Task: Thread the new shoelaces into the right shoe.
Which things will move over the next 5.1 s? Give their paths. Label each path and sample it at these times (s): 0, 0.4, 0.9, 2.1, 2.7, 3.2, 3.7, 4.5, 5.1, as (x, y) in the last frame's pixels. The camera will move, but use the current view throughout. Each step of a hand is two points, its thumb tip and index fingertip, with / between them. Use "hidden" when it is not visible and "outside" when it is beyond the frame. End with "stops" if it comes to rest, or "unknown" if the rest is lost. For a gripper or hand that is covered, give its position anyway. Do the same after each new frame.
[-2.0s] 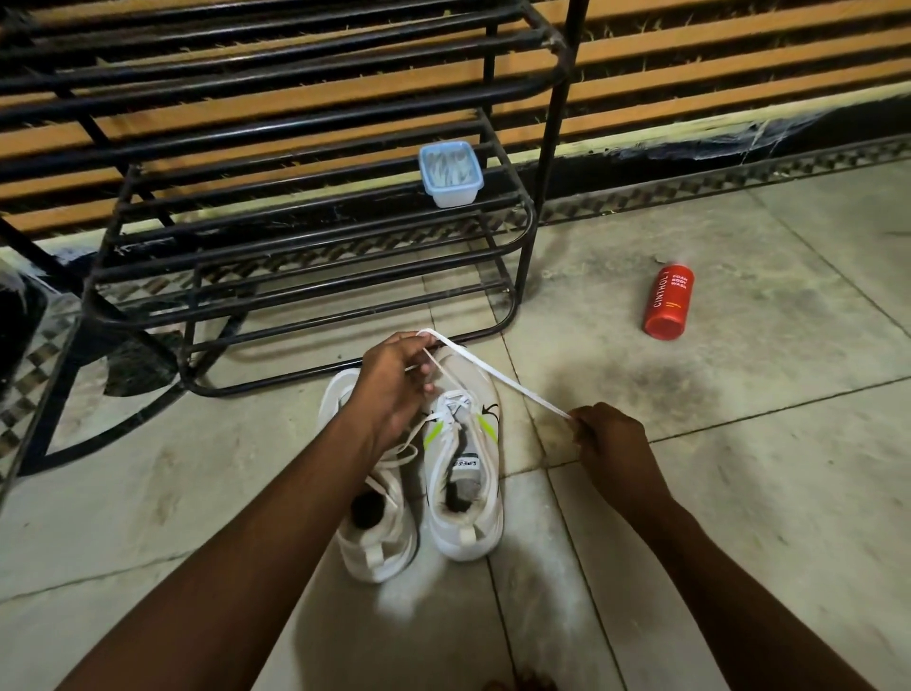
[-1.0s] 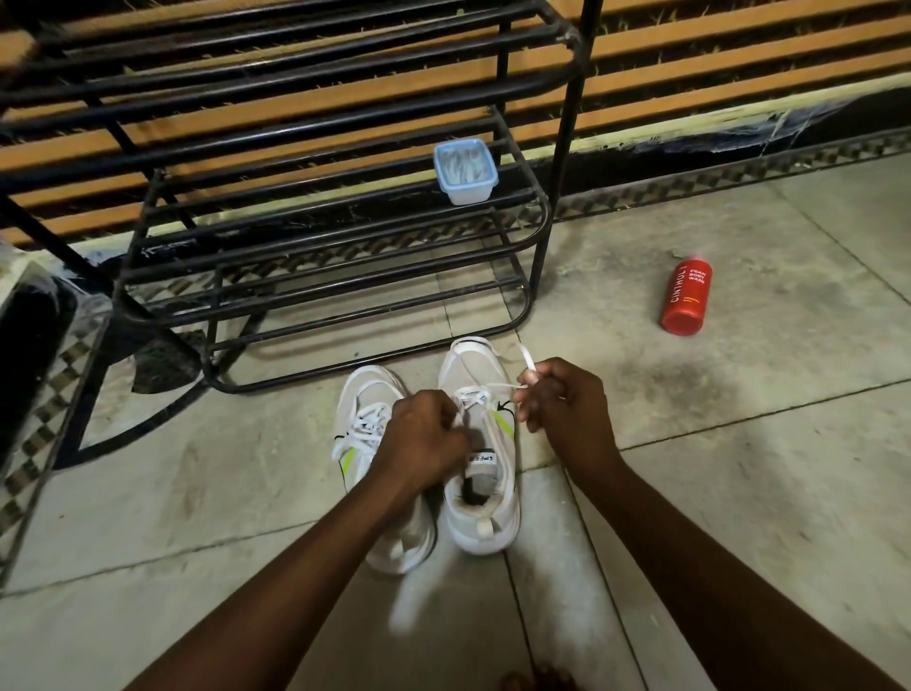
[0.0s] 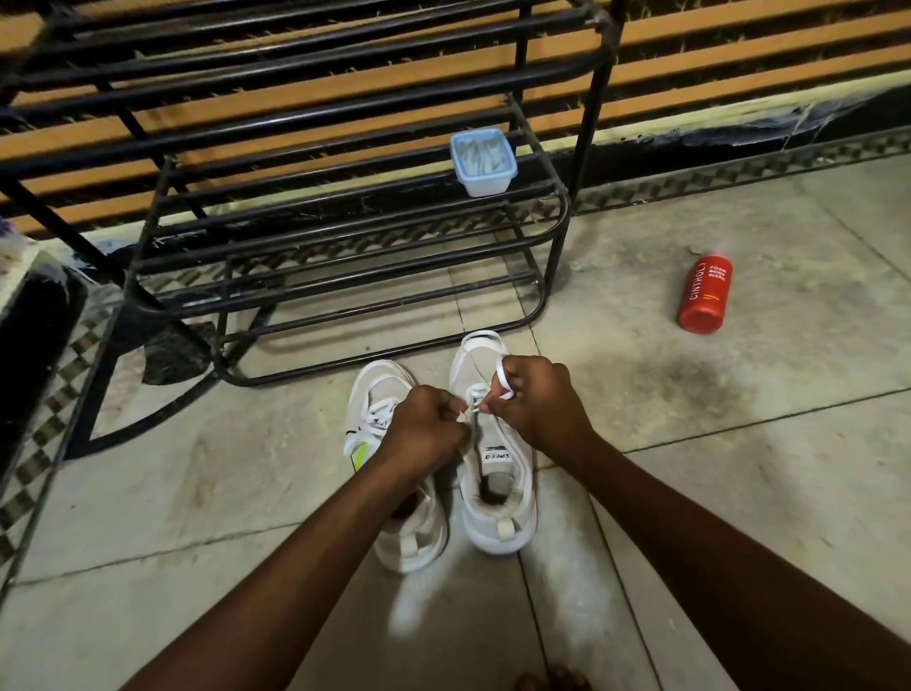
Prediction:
white shoelace: (498, 373) (502, 372) (500, 377) (485, 399) (479, 401) (485, 404) (486, 402) (474, 402) (433, 342)
left hand: (460, 433)/(464, 414) (467, 435)/(471, 417) (450, 414)/(467, 413) (466, 386)/(462, 388) (453, 362)/(451, 378) (458, 401)/(466, 405) (455, 406)/(467, 415) (437, 363)/(454, 363) (345, 356)/(357, 354)
right hand: (489, 400)/(511, 399) (476, 412)/(489, 404) (475, 405)/(480, 408) (506, 447)/(504, 417) (510, 447)/(506, 416) (503, 452)/(504, 418) (508, 444)/(509, 418) (494, 418)/(503, 388) (498, 334)/(499, 344)

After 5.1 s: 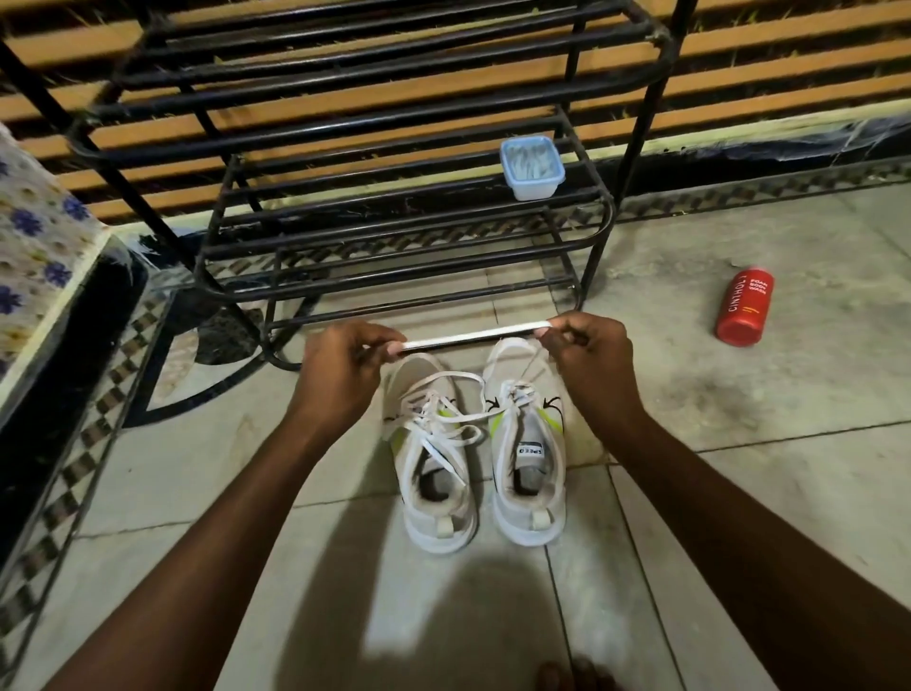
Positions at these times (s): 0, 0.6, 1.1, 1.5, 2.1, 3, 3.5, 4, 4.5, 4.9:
white shoelace: (477, 336) (477, 380) (520, 369) (526, 363) (523, 363) (530, 361) stops
left hand: (394, 344)/(405, 343) (379, 396)/(378, 403) (505, 404)/(496, 396) (523, 407)/(507, 406) (515, 404)/(509, 403) (532, 398)/(525, 408) (531, 399)/(528, 411) (534, 399)/(525, 412) (535, 405)/(530, 410) (537, 403)/(540, 408)
right hand: (540, 331)/(540, 342) (542, 349)/(533, 340) (565, 396)/(559, 366) (523, 433)/(537, 406) (541, 423)/(539, 413) (554, 427)/(541, 413) (553, 424)/(542, 404) (550, 431)/(541, 402) (556, 441)/(548, 409) (554, 437)/(544, 407)

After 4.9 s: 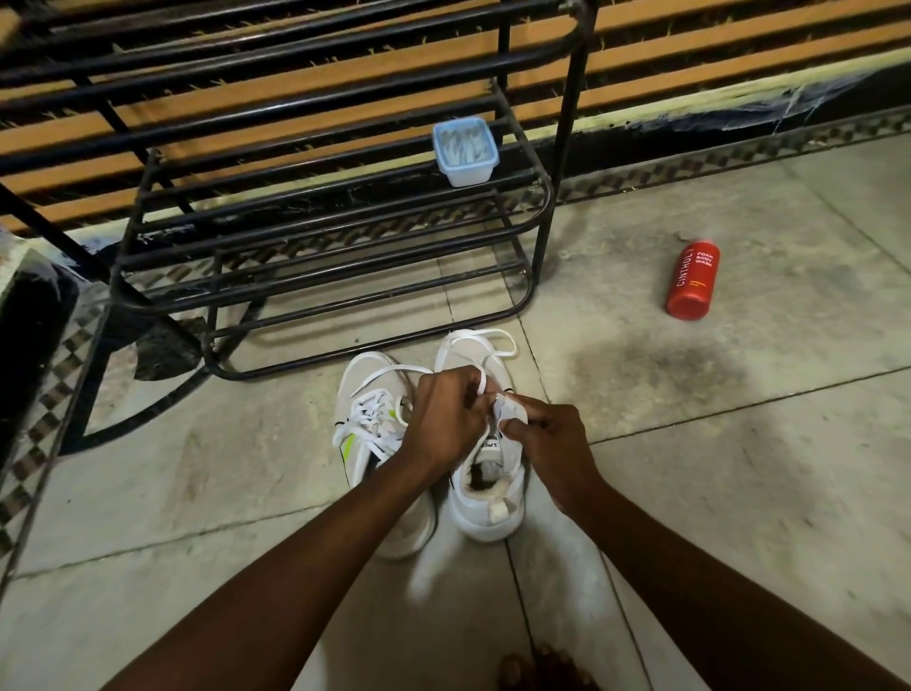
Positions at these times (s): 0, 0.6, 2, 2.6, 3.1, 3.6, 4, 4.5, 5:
white shoelace: (481, 359) (478, 363) (491, 393) (506, 397) (493, 393) (491, 387) (487, 332) (478, 351) (499, 373)
left hand: (488, 395)/(490, 400) (490, 400)/(472, 385) (477, 406)/(450, 388) (475, 403)/(448, 383) (482, 406)/(452, 383) (458, 401)/(462, 370) (489, 329)/(489, 332) (434, 324)/(438, 322) (467, 353)/(456, 336)
right hand: (507, 428)/(495, 399) (510, 395)/(499, 401) (522, 384)/(531, 381) (534, 360)/(540, 378) (513, 381)/(532, 399) (519, 345)/(512, 349) (533, 336)/(523, 340) (578, 424)/(570, 427) (534, 421)/(538, 429)

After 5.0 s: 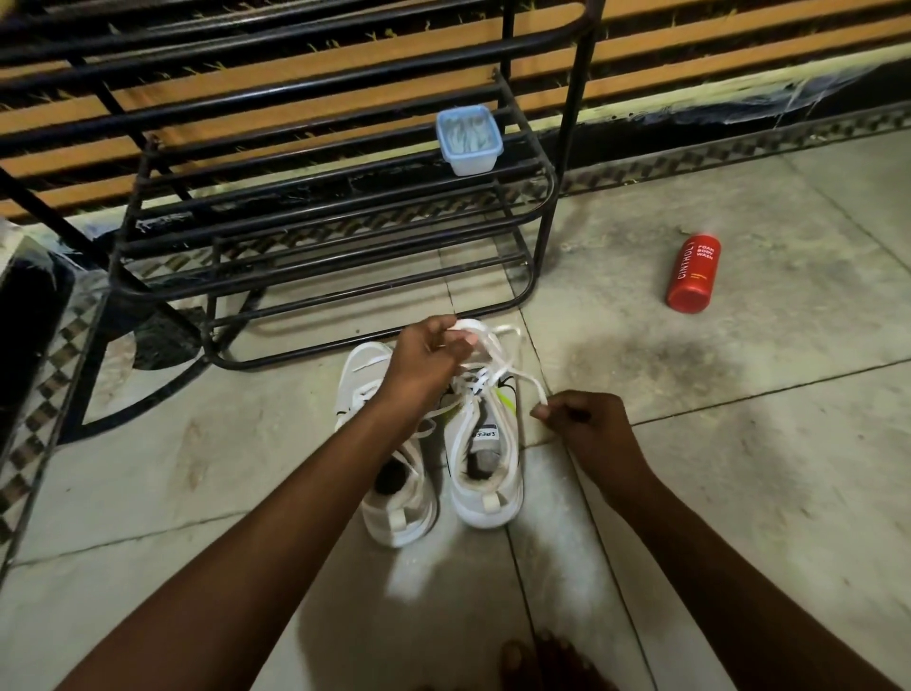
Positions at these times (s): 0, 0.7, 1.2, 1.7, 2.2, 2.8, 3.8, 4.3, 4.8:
white shoelace: (501, 363) (482, 372) (479, 373) (471, 379) (473, 379) (459, 392) stops
left hand: (470, 343)/(458, 326) (450, 423)/(459, 415) (449, 423)/(455, 413) (465, 412)/(455, 410) (437, 403)/(451, 404) (402, 339)/(412, 329) (447, 386)/(428, 396) (449, 409)/(444, 403) (429, 363)/(437, 370)
right hand: (536, 411)/(540, 419) (482, 386)/(486, 386) (474, 389)/(478, 392) (472, 400)/(477, 398) (472, 404)/(477, 396) (488, 430)/(487, 399) (503, 427)/(494, 409) (499, 424)/(497, 415) (480, 423)/(487, 387)

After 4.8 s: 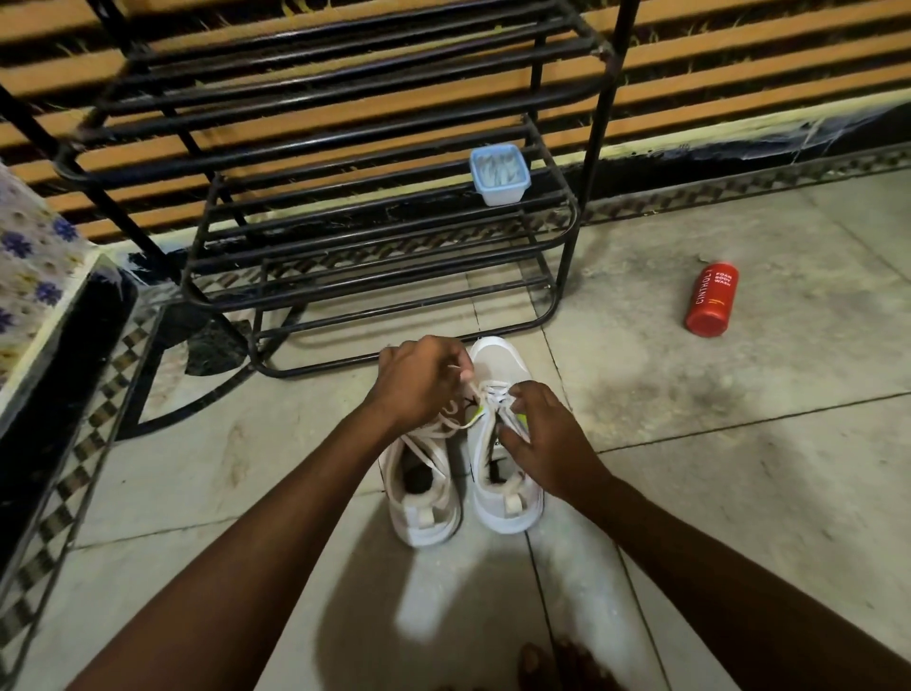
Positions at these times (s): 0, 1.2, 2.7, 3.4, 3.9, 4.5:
white shoelace: (491, 400) (455, 333) (499, 379) (504, 377) (512, 380) (514, 377)
left hand: (458, 374)/(466, 380) (413, 327)/(422, 328) (493, 404)/(480, 405) (506, 404)/(495, 410) (506, 409)/(498, 400) (504, 415)/(507, 415)
right hand: (504, 432)/(511, 399) (482, 338)/(484, 348) (503, 424)/(519, 409) (530, 428)/(523, 404) (532, 428)/(529, 401) (530, 432)/(523, 389)

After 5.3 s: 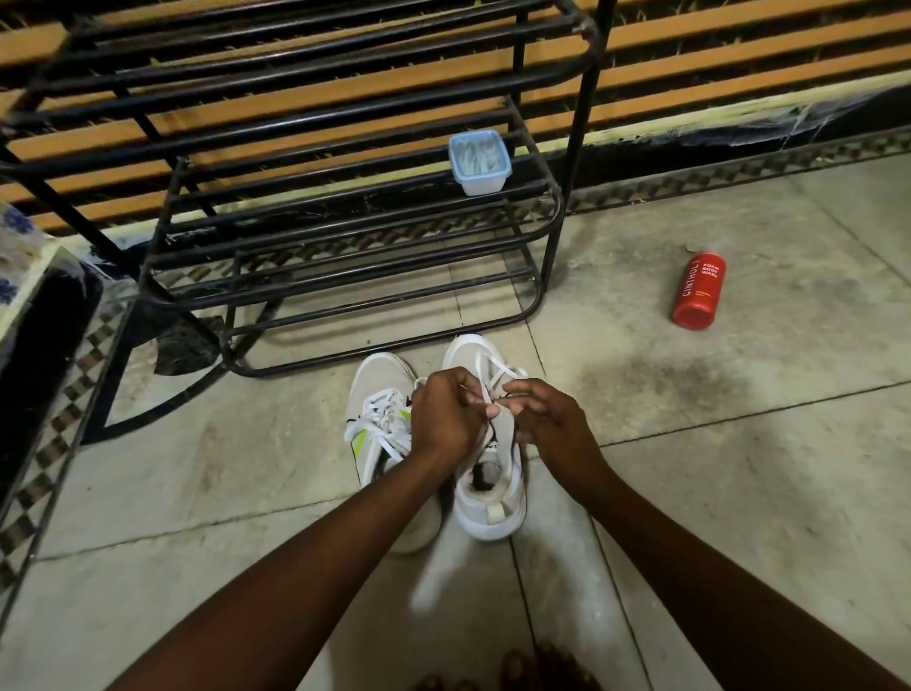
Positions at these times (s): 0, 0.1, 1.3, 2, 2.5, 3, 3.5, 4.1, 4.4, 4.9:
white shoelace: (491, 376) (490, 377) (525, 396) (533, 377) (532, 360) (500, 345) (507, 337) (471, 404) (473, 401) (475, 389)
left hand: (494, 413)/(482, 402) (499, 414)/(481, 402) (490, 426)/(464, 420) (485, 425)/(472, 410) (506, 401)/(507, 361) (474, 333)/(478, 328) (469, 382)/(463, 344) (474, 439)/(462, 422) (470, 433)/(457, 421) (449, 442)/(451, 429)
right hand: (513, 408)/(507, 394) (522, 404)/(508, 397) (553, 341)/(551, 357) (558, 371)/(543, 369) (545, 339)/(539, 334) (560, 381)/(551, 394) (570, 422)/(571, 437) (503, 446)/(496, 450) (503, 436)/(499, 444) (477, 410)/(480, 406)

